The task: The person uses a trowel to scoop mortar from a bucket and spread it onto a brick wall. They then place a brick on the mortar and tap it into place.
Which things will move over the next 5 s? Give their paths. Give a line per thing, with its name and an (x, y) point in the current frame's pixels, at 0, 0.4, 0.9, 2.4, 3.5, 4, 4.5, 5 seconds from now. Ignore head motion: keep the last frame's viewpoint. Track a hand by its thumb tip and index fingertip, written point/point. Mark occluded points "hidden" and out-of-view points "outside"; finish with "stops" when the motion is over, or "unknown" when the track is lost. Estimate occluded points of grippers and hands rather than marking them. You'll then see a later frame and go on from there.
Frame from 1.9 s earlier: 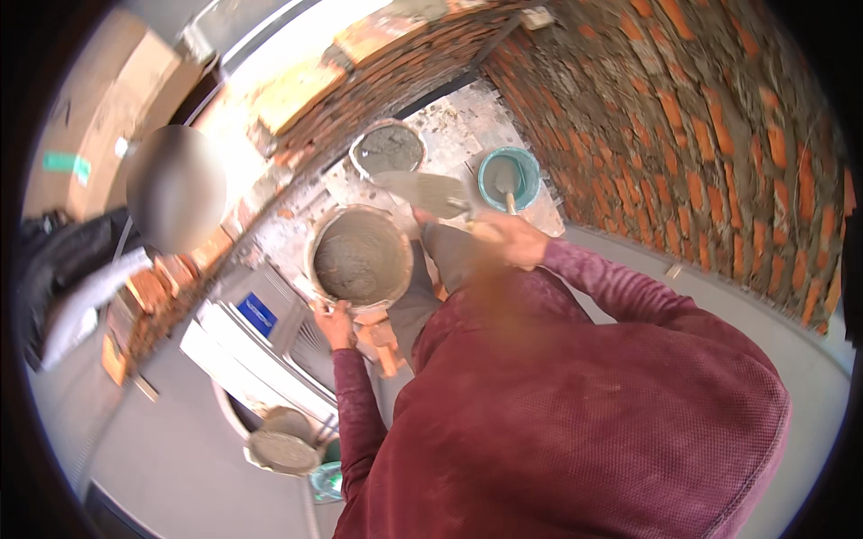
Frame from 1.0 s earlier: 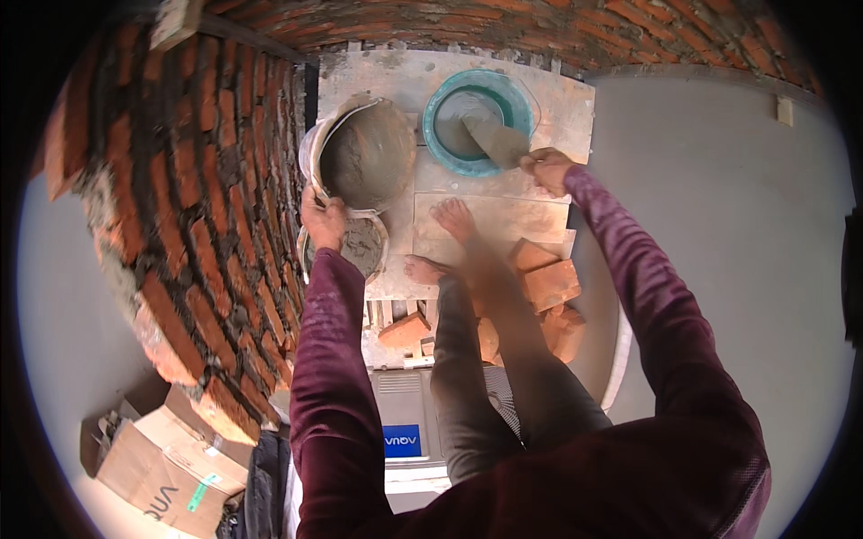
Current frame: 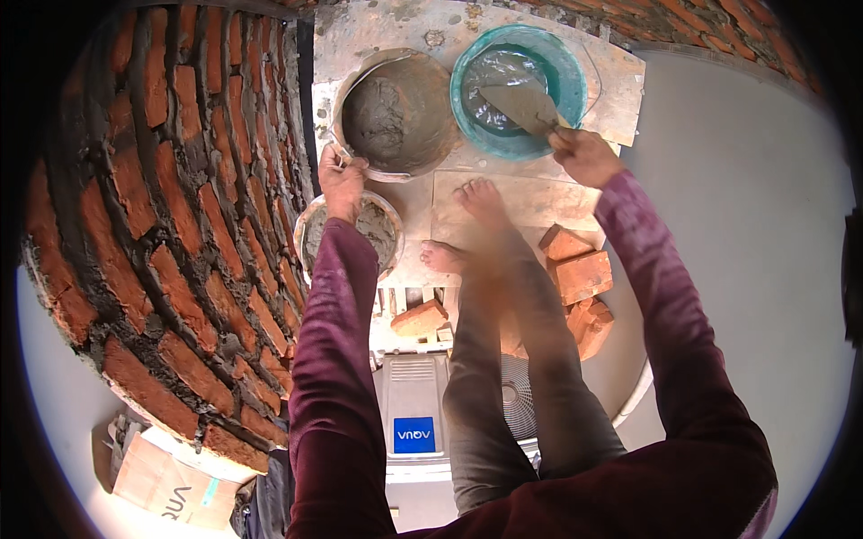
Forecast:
partly filled mortar bucket: (394, 115) (393, 124) (391, 124) (387, 140) (380, 120) (354, 140) stops
large wooden-handled trowel: (529, 109) (520, 127) (418, 108) (399, 168) (410, 143) (401, 181) (372, 231) (390, 244)
left hand: (362, 161)/(353, 152) (370, 170)/(360, 159) (369, 163)/(356, 146) (360, 173)/(354, 161) (340, 138)/(336, 137) (315, 247)/(315, 239) (528, 298)/(524, 291) (527, 287)/(528, 279)
right hand: (558, 151)/(549, 134) (573, 183)/(559, 159) (447, 127)/(430, 97) (421, 181)/(422, 176) (453, 152)/(438, 127) (463, 197)/(447, 179) (418, 231)/(403, 220) (414, 251)/(411, 240)

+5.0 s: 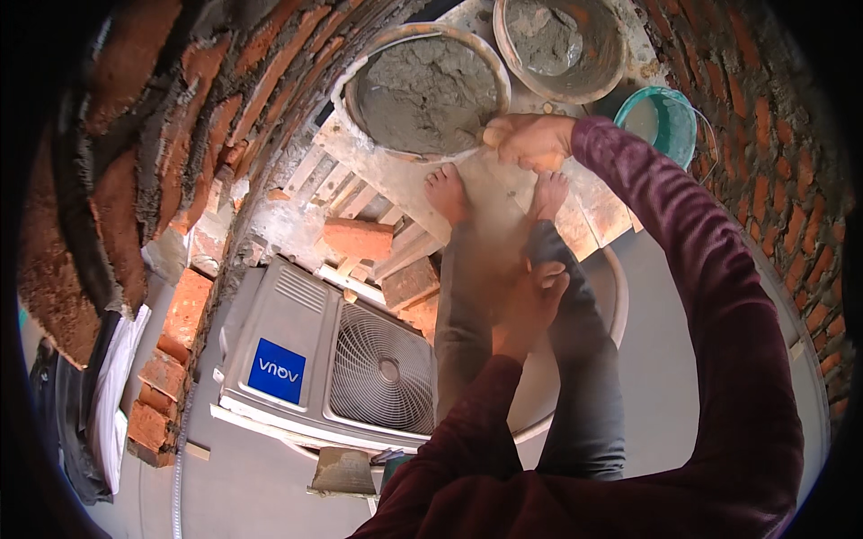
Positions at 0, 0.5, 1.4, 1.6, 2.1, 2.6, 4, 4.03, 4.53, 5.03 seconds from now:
large wooden-handled trowel: (475, 132) (462, 141) (596, 70) (610, 35) (499, 26) (449, 108) (490, 83) (493, 83) (465, 133) (469, 147)
left hand: (564, 275)/(559, 269) (562, 261)/(563, 255) (568, 264)/(571, 256) (567, 258)/(570, 252) (570, 251)/(574, 240) (569, 255)/(572, 243) (583, 247)/(585, 235) (585, 247)/(586, 235) (545, 237)/(545, 227) (383, 150)/(391, 159)
right hand: (502, 161)/(494, 148) (481, 176)/(479, 166) (625, 149)/(621, 122) (646, 124)/(641, 94) (520, 66)/(502, 48) (473, 146)/(474, 130) (564, 118)/(546, 94) (563, 121)/(548, 98) (501, 155)/(491, 136) (493, 174)/(488, 156)

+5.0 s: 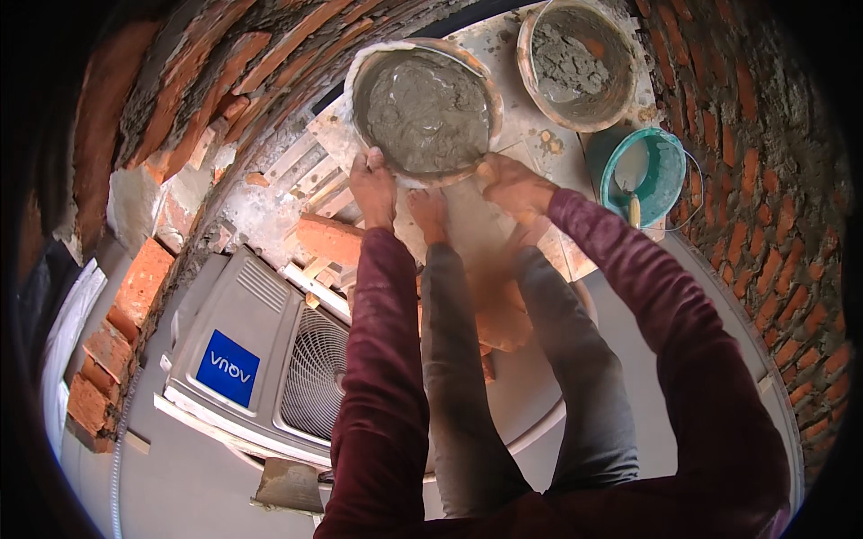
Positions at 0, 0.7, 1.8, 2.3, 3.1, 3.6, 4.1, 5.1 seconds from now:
large wooden-handled trowel: (465, 158) (461, 169) (591, 84) (696, 177) (754, 184) (705, 104) (669, 72) (672, 93)
teal water bucket: (643, 178) (643, 178) (643, 178) (643, 178) (655, 216) (635, 188) (616, 176) (616, 180)
small wooden-handled trowel: (632, 195) (632, 195) (632, 195) (632, 195) (686, 236) (680, 198) (646, 184) (651, 182)
full mortar bucket with white handle: (425, 112) (431, 133) (442, 132) stops
left hand: (376, 148)/(381, 160) (427, 192)/(438, 197) (536, 246)/(538, 242) (558, 225)/(554, 222) (608, 274)/(599, 268) (606, 255)/(627, 250) (602, 240)/(622, 235) (616, 259)/(622, 245)
right hand: (486, 188)/(482, 170) (487, 191)/(483, 178) (622, 181)/(626, 152) (680, 213)/(687, 201) (719, 268)/(726, 260) (701, 214)/(714, 203) (679, 184)/(687, 161) (681, 204)/(690, 185)

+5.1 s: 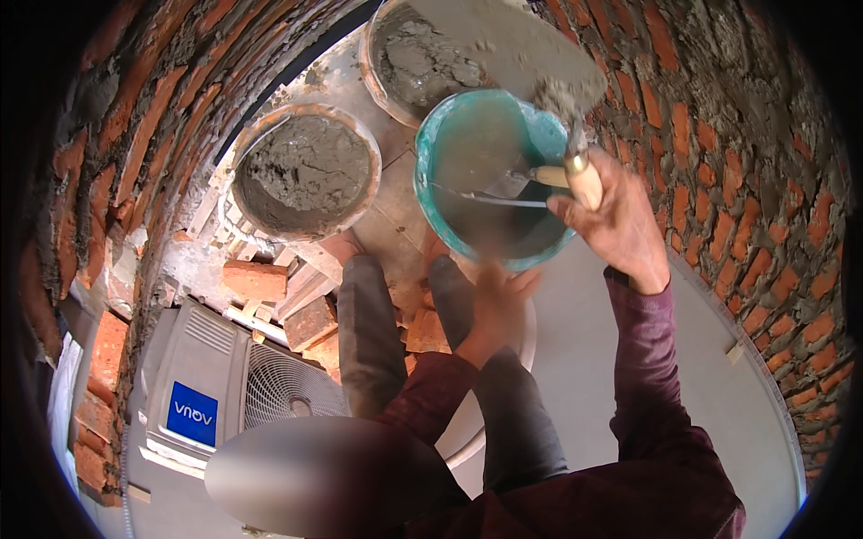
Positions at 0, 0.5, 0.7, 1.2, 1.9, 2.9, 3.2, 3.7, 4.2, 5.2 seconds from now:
partly filled mortar bucket: (425, 61) (425, 61) (420, 60) (438, 112) (457, 114) (465, 116) (460, 115) (460, 114) (465, 116) (481, 125)
large wooden-handled trowel: (529, 65) (628, 171) (622, 180) (619, 176) (467, 128) (468, 152) (457, 135) (484, 132) (491, 145) (512, 103)
teal water bucket: (496, 179) (557, 205) (562, 201) (565, 208) stops
small wooden-handled trowel: (531, 175) (571, 220) (573, 217) (560, 229) stops
left hand: (505, 267)/(521, 246) (376, 94)/(354, 84) (355, 55)/(347, 66) (458, 176)/(455, 176) (425, 173)/(429, 171) (433, 180)/(435, 173) (424, 180)/(428, 175) (422, 173)/(422, 163) (423, 172)/(422, 161) (432, 175)/(425, 157)
right hand: (558, 200)/(572, 173) (604, 260)/(611, 250) (598, 249)/(600, 239) (617, 248)/(627, 237) (495, 166)/(486, 146) (478, 186)/(477, 175) (489, 140)/(477, 140) (510, 168)/(522, 169) (525, 165)/(518, 155) (547, 135)/(541, 128)

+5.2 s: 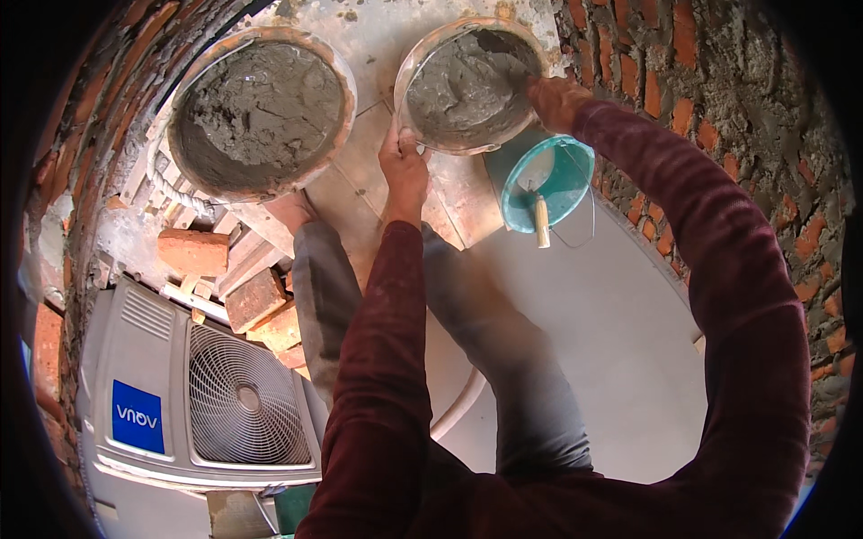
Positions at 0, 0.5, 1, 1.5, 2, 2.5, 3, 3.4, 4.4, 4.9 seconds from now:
partly filled mortar bucket: (471, 86) (465, 86) (469, 85) (469, 86) (477, 82) (487, 86) (471, 77) (470, 78) (481, 80) (483, 74)
large wooden-handled trowel: (512, 67) (465, 130) (490, 115) (493, 116) (511, 99) (528, 71) (469, 114) (510, 107) (500, 118) (496, 124)
left hand: (411, 132)/(405, 112) (406, 137)/(405, 123) (403, 131)/(404, 121) (411, 135)/(396, 115) (421, 130)/(399, 104) (438, 118)/(429, 94) (401, 120)/(394, 102) (402, 118)/(396, 99) (410, 110)/(399, 92) (468, 130)/(472, 120)
right hand: (546, 106)/(539, 98) (464, 155)/(465, 153) (541, 156)/(519, 166) (542, 162)/(522, 139) (550, 129)/(550, 121) (552, 100)/(551, 96) (462, 142)/(457, 140) (563, 152)/(531, 153) (540, 164)/(527, 154) (534, 160)/(521, 131)

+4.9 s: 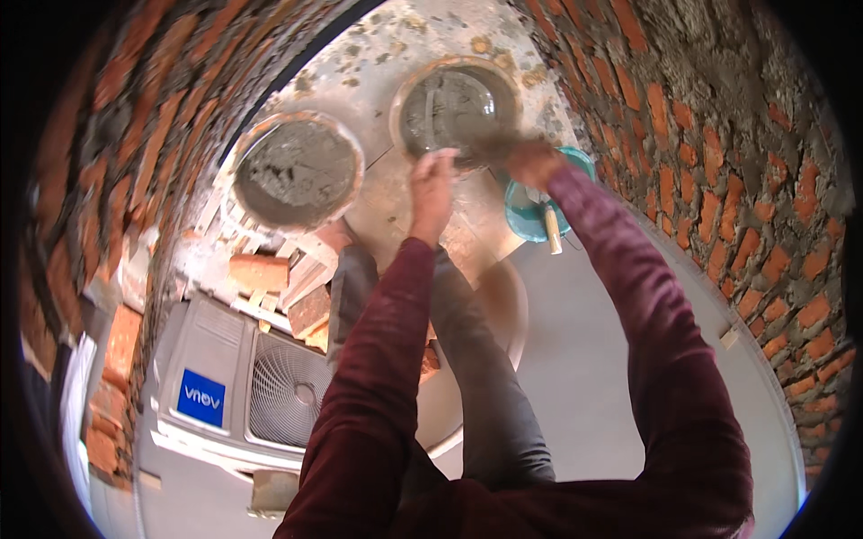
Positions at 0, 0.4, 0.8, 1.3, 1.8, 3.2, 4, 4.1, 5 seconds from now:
partly filled mortar bucket: (456, 112) (446, 183) outside (204, 520) (191, 459) (193, 451) (173, 473) (174, 474) (198, 451)
large wooden-handled trowel: (488, 148) (539, 178) (571, 376) (531, 351) (187, 520) (176, 484) (177, 460) (174, 456) hidden
left hand: (451, 161)/(455, 152) (517, 208)/(518, 224) outside (200, 534)/(203, 533) (226, 486)/(223, 479) (236, 463)/(235, 466) (207, 483)/(207, 479) (208, 484)/(208, 481) (240, 470)/(238, 466)
right hand: (526, 175)/(513, 150) (569, 225)/(562, 201) (629, 423)/(639, 408) (601, 410)/(620, 357) outside (171, 484)/(168, 473) (182, 470)/(181, 457) (178, 466)/(177, 454) unknown

